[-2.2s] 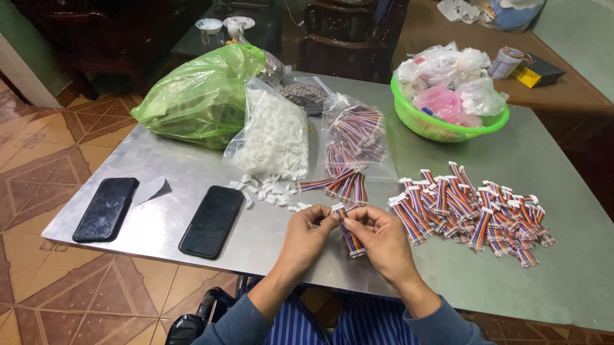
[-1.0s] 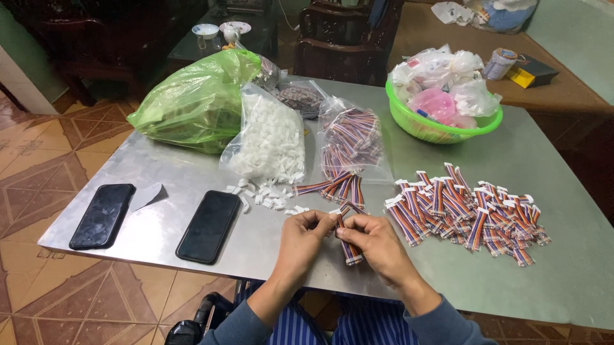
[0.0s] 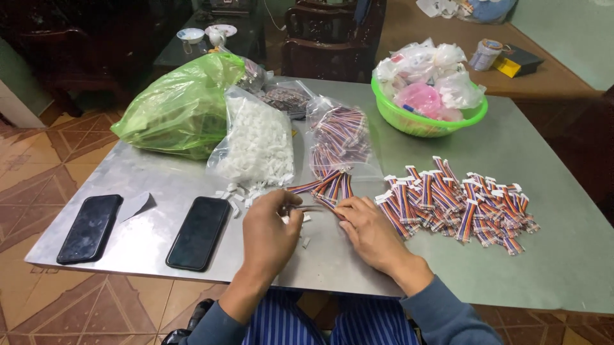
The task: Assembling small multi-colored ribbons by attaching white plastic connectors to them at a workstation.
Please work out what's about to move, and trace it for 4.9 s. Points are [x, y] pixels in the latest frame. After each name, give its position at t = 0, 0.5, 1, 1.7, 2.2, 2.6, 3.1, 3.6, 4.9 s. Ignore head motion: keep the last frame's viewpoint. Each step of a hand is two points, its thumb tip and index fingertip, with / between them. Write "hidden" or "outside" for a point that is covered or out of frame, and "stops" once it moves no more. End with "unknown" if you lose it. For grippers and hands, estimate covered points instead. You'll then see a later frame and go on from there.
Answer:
multi-colored ribbon cable: [317, 208] [337, 202] [345, 218] [335, 243] [338, 247] [344, 249] [345, 240] [337, 222] [338, 216]
left hand: [294, 213]/[299, 203] [334, 221]/[319, 206] [345, 236]/[328, 217] [334, 217]/[330, 221] [333, 221]/[332, 225] [337, 222]/[334, 225] [331, 215]/[328, 220] [337, 217]/[329, 214] [324, 216]/[323, 210]
right hand: [343, 221]/[333, 215] [329, 221]/[329, 226] [341, 213]/[342, 212] [326, 230]/[325, 232] [326, 234]/[331, 240] [330, 235]/[344, 244] [329, 227]/[336, 238] [330, 219]/[326, 225] [341, 214]/[340, 219]

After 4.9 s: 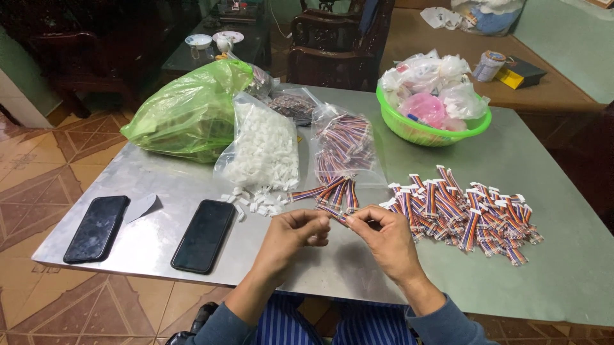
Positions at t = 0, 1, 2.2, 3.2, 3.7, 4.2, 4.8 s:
small white plastic connector: hidden [326, 215] [333, 222] stops
right hand: [347, 220]/[346, 225] [346, 222]/[343, 224] [342, 225]/[341, 232] [341, 232]/[339, 240] [346, 229]/[343, 229] [344, 228]/[342, 233] [337, 238]/[340, 241]

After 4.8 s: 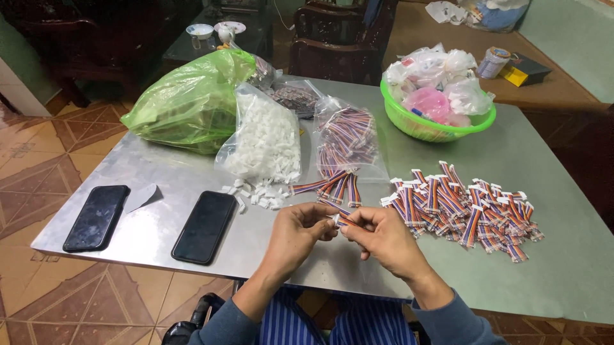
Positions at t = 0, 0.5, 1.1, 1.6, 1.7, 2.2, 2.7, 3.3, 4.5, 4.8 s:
multi-colored ribbon cable: [347, 223] [343, 221] [340, 221] [339, 227] [338, 226] [333, 219] [337, 220] [334, 220] [381, 206] [395, 218]
small white plastic connector: [335, 219] [334, 219] [334, 216] [331, 214] [330, 214] [328, 213] [329, 213] [330, 214] [371, 188] [385, 200]
left hand: [334, 223]/[337, 211] [332, 222]/[335, 210] [335, 209]/[339, 219] [333, 213]/[334, 225] [335, 213]/[337, 225] [326, 207]/[324, 228] [330, 210]/[330, 228] [324, 209]/[327, 227] [315, 205]/[321, 208] [319, 213]/[325, 210]
right hand: [338, 232]/[340, 234] [343, 223]/[341, 226] [338, 221]/[339, 230] [340, 220]/[335, 227] [339, 221]/[334, 229] [330, 225]/[333, 227] [332, 223]/[333, 234] [329, 225]/[329, 232] [373, 201]/[373, 206] [392, 195]/[391, 195]

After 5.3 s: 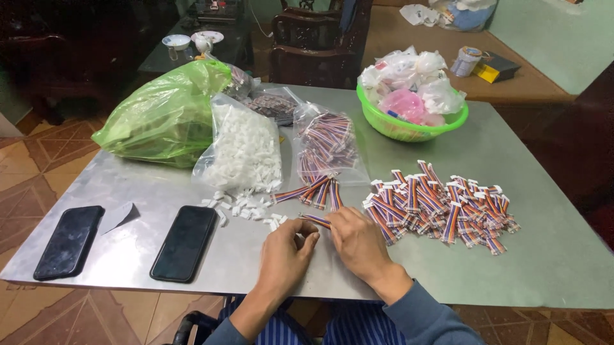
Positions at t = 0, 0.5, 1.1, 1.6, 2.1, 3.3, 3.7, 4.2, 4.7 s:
multi-colored ribbon cable: [318, 221] [312, 220] [305, 210] [320, 214] [320, 221] [327, 236] [318, 259] [320, 261] [326, 261]
left hand: [315, 236]/[315, 235] [313, 236]/[314, 238] [319, 231]/[304, 211] [322, 238]/[309, 206] [329, 241]/[313, 204] [330, 256]/[320, 210] [319, 227]/[318, 232] stops
right hand: [337, 227]/[327, 220] [321, 229]/[329, 234] [318, 224]/[313, 224] [318, 232]/[324, 235] [316, 236]/[323, 234] [325, 224]/[329, 230] [313, 239]/[317, 243] [313, 242]/[322, 248] [317, 239]/[321, 247]

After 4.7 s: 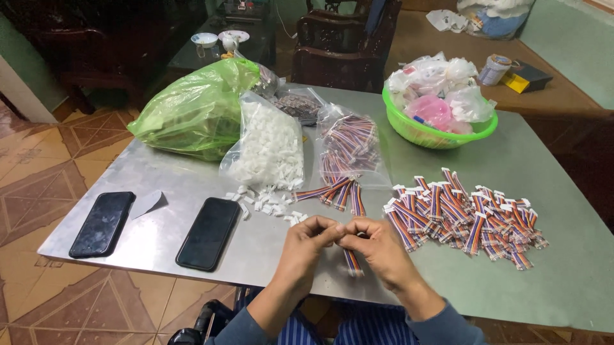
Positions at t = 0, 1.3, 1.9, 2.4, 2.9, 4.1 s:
multi-colored ribbon cable: [351, 258] [348, 223] stops
left hand: [343, 229]/[339, 231] [312, 220]/[315, 217] [330, 219]/[333, 213] stops
right hand: [337, 238]/[341, 246] [344, 226]/[345, 230] [347, 221]/[350, 233] [345, 224]/[344, 232] stops

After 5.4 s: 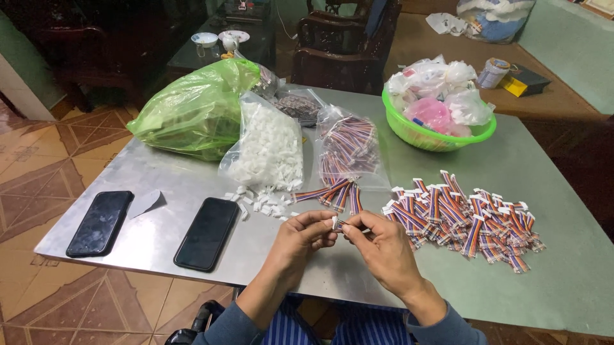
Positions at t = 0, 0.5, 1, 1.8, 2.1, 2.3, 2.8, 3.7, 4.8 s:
multi-colored ribbon cable: [345, 225] [346, 227] [346, 226] [346, 225] [347, 225] [348, 226] [347, 226] [343, 230] [352, 254]
left hand: [333, 223]/[335, 216] [335, 224]/[338, 217] [336, 224]/[337, 218] [334, 223]/[336, 217] [335, 223]/[338, 216] [336, 224]/[339, 217] [334, 224]/[337, 217] [330, 224]/[331, 217] [338, 225]/[336, 230]

